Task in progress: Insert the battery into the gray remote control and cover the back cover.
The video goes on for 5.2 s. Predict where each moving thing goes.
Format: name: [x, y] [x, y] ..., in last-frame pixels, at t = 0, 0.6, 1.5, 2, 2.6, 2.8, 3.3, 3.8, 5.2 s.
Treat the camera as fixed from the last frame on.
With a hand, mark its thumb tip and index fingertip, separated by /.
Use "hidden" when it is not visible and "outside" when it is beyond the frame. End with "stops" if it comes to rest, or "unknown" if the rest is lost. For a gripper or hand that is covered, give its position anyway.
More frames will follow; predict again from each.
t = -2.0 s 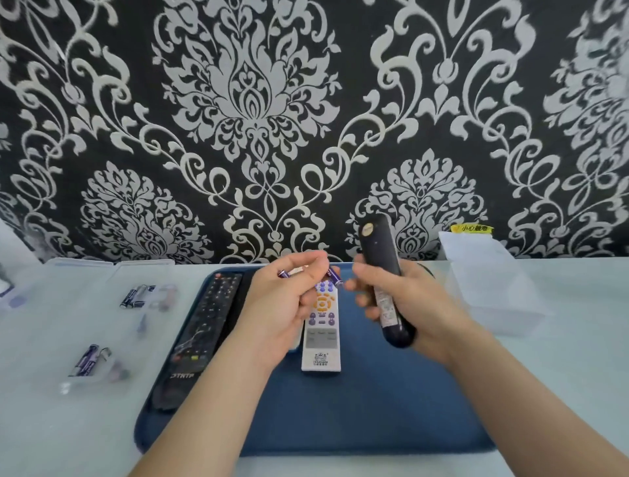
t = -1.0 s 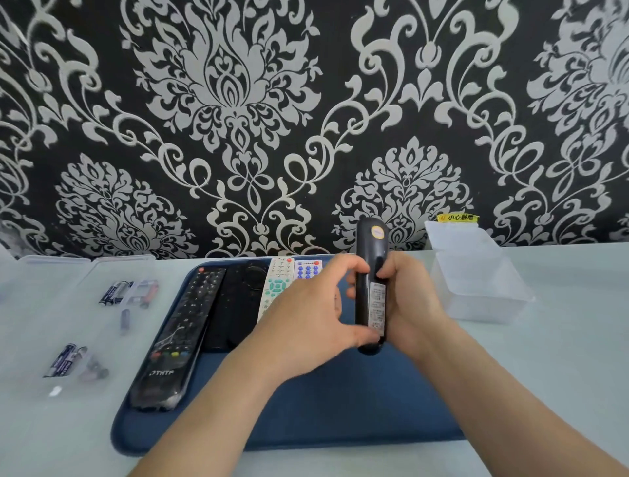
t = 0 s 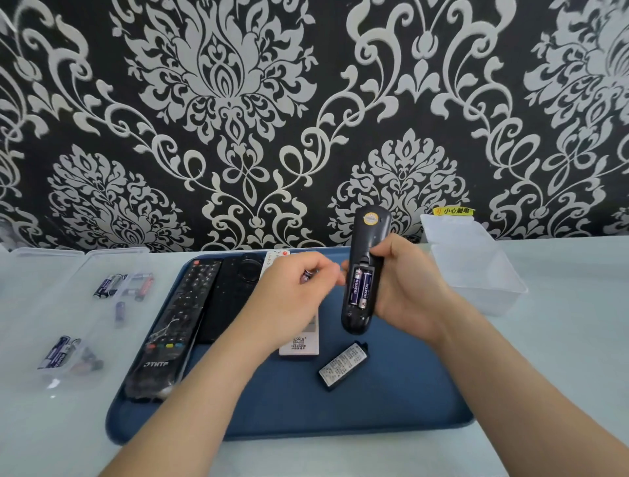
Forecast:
rounded gray remote with black back: [365, 269] [368, 253] [364, 248] [361, 253] [360, 260] [363, 250] [361, 257] [361, 259] [362, 265]
purple battery: hidden hidden [376, 282] hidden hidden hidden [344, 275] hidden hidden
purple battery: [355, 287] [353, 275] [350, 256] [358, 270] [352, 268] hidden hidden hidden [346, 291]
purple battery: [366, 289] [364, 278] [362, 259] [368, 267] [364, 267] [369, 263] [367, 268] [363, 270] hidden
left hand: [335, 267]/[346, 284] [327, 247]/[341, 251] [311, 264]/[336, 249] [360, 288]/[358, 263] [370, 275]/[352, 252] [370, 279]/[371, 258] [340, 252]/[350, 252] [373, 284]/[361, 263] [364, 282]/[379, 281]
right hand: [364, 254]/[354, 255] [369, 234]/[322, 228] [349, 232]/[327, 255] [361, 223]/[332, 257] [371, 226]/[334, 266] [373, 222]/[345, 270] [370, 225]/[337, 255] [365, 229]/[336, 260] [371, 235]/[340, 269]

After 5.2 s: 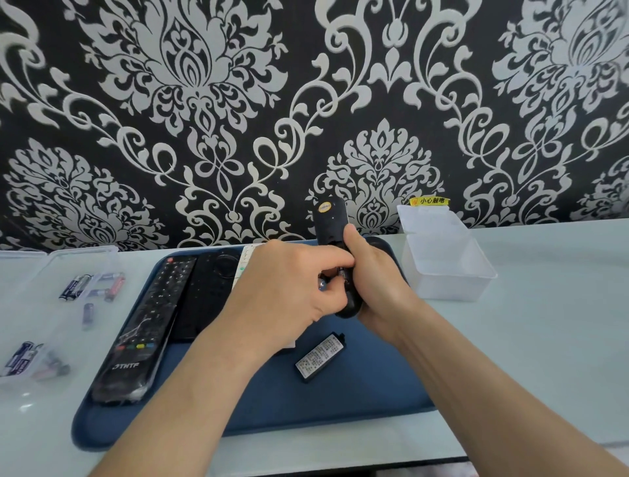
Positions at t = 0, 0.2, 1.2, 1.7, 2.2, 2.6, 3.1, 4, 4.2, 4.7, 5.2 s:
rounded gray remote with black back: [337, 256] [352, 252] [500, 212] [395, 220] [366, 230] [375, 229] [363, 235] [351, 236] [353, 237] [358, 244] [373, 224]
purple battery: hidden hidden hidden hidden [336, 266] [313, 230] [326, 236] [348, 260] [350, 260] [355, 265] [366, 235]
purple battery: hidden hidden hidden hidden hidden [301, 243] [294, 229] [316, 247] [313, 241] [306, 228] [299, 215]
purple battery: [322, 283] [328, 279] [416, 267] [452, 262] stops
left hand: [337, 272]/[353, 272] [357, 267]/[369, 268] [445, 196]/[465, 197] [387, 254]/[380, 229] [355, 262]/[366, 241] [307, 218]/[319, 212] [320, 221]/[320, 216] [342, 233]/[347, 222] [347, 237]/[351, 226] [352, 249]/[356, 245] [294, 215]/[315, 199]
right hand: [346, 226]/[316, 261] [360, 226]/[325, 257] [479, 192]/[473, 200] [388, 195]/[363, 203] [360, 207]/[336, 222] [350, 229]/[338, 223] [327, 229]/[325, 232] [354, 197]/[322, 233] [357, 198]/[323, 235] [358, 213]/[321, 241] [350, 235]/[337, 219]

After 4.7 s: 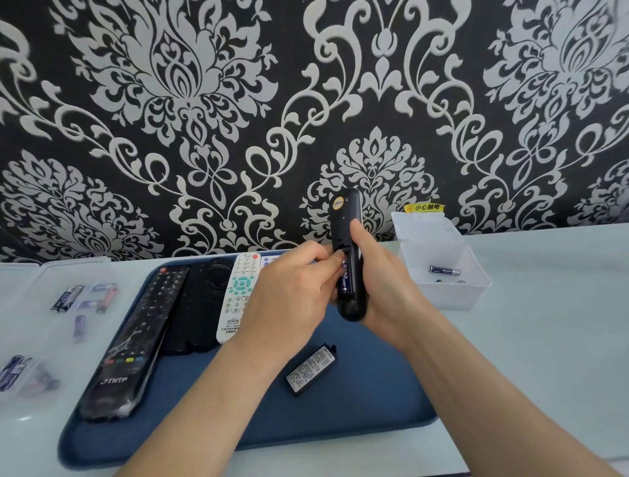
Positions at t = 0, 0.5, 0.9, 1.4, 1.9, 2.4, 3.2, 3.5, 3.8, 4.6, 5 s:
rounded gray remote with black back: [348, 255] [362, 235] [342, 247] [344, 249] [355, 249] [347, 252] [337, 251] [348, 253] [353, 249] [328, 258] [331, 256]
black battery cover with white label: [311, 369] [311, 369] [311, 369] [311, 369] [311, 369] [311, 369] [311, 369] [311, 369] [307, 365] [325, 278] [329, 276]
purple battery: [345, 276] [355, 246] [339, 263] [339, 265] [348, 256] [341, 264] [333, 258] [343, 259] [349, 262] hidden hidden
purple battery: [294, 240] [287, 227] [311, 247] [311, 256] [357, 256] [347, 268] [343, 258] [352, 258] [359, 260] hidden hidden
left hand: [341, 261]/[346, 256] [283, 227]/[303, 211] [307, 216]/[309, 226] [315, 254]/[336, 225] [363, 278]/[358, 280] [341, 282]/[361, 254] [291, 244]/[316, 239] [320, 379]/[354, 327] [330, 366]/[340, 338] [326, 258]/[324, 236] [332, 252]/[328, 233]
right hand: [348, 223]/[311, 251] [339, 246]/[326, 230] [335, 218]/[311, 232] [341, 217]/[313, 233] [356, 218]/[335, 245] [363, 207]/[328, 236] [325, 257]/[312, 243] [335, 270]/[319, 242] [356, 218]/[332, 231] [335, 226]/[296, 239] [341, 230]/[304, 236]

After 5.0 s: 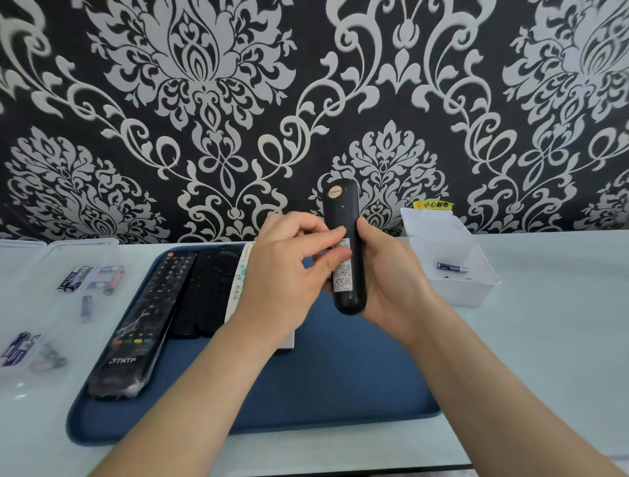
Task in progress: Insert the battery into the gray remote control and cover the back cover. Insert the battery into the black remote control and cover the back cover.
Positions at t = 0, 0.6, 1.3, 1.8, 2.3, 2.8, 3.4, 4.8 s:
rounded gray remote with black back: [345, 246] [349, 285] [350, 264] [351, 248] stops
rectangular black remote with white face: [288, 339] [288, 339] [286, 288] [300, 268] [305, 233] [315, 234] [340, 233] [326, 233]
plain black battery cover: hidden hidden hidden hidden [314, 278] [323, 275] [348, 265] [338, 341]
left hand: [346, 242]/[342, 223] [354, 296]/[352, 277] [308, 283]/[297, 260] [303, 314]/[289, 291] [305, 253]/[312, 224] [316, 240]/[325, 216] [358, 295]/[359, 223] [347, 284]/[334, 255]
right hand: [354, 221]/[317, 226] [349, 278]/[352, 275] [340, 289]/[355, 263] [329, 274]/[326, 276] [311, 244]/[281, 259] [316, 239]/[292, 250] [336, 231]/[313, 233] [344, 211]/[313, 241]

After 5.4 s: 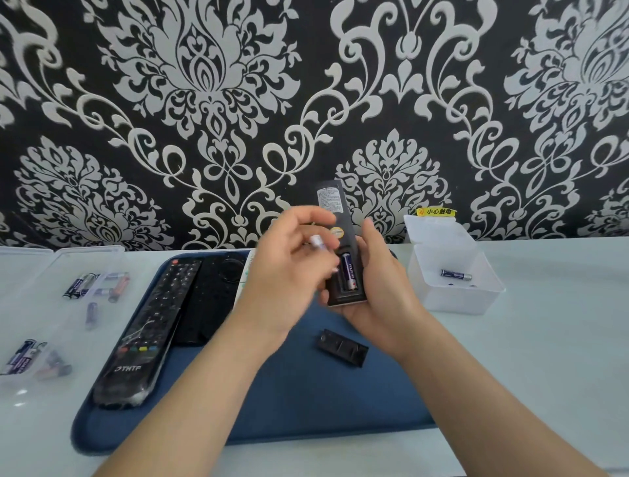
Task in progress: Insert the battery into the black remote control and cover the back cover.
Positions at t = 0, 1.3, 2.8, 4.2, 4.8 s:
rectangular black remote with white face: [339, 243] [335, 239] [499, 192] [48, 298] [66, 293]
left hand: [327, 257]/[335, 223] [357, 286]/[342, 278] [450, 261]/[458, 266] [33, 347]/[35, 327] [24, 347]/[68, 330]
right hand: [360, 217]/[320, 242] [353, 216]/[312, 247] [474, 225]/[484, 202] [34, 324]/[49, 311] [39, 317]/[47, 306]

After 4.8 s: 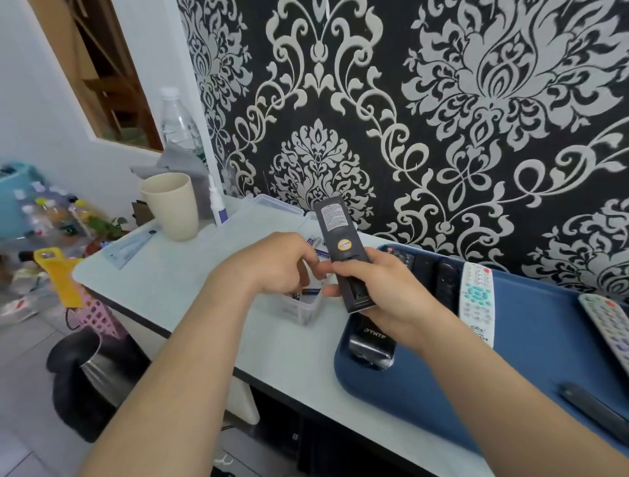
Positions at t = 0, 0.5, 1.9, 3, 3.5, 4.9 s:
rectangular black remote with white face: [345, 253] [353, 251] [448, 228] outside [610, 274] outside
purple battery: hidden hidden [408, 213] [594, 273] outside outside
purple battery: hidden hidden hidden [542, 273] [589, 274] [548, 286]
left hand: [293, 282]/[322, 281] [310, 288]/[333, 280] [414, 223]/[417, 210] [605, 310]/[600, 259] outside [570, 271]/[597, 244]
right hand: [328, 266]/[325, 258] [342, 265]/[340, 258] [418, 237]/[416, 231] [592, 286]/[578, 267] outside/[572, 258] [609, 293]/[586, 273]

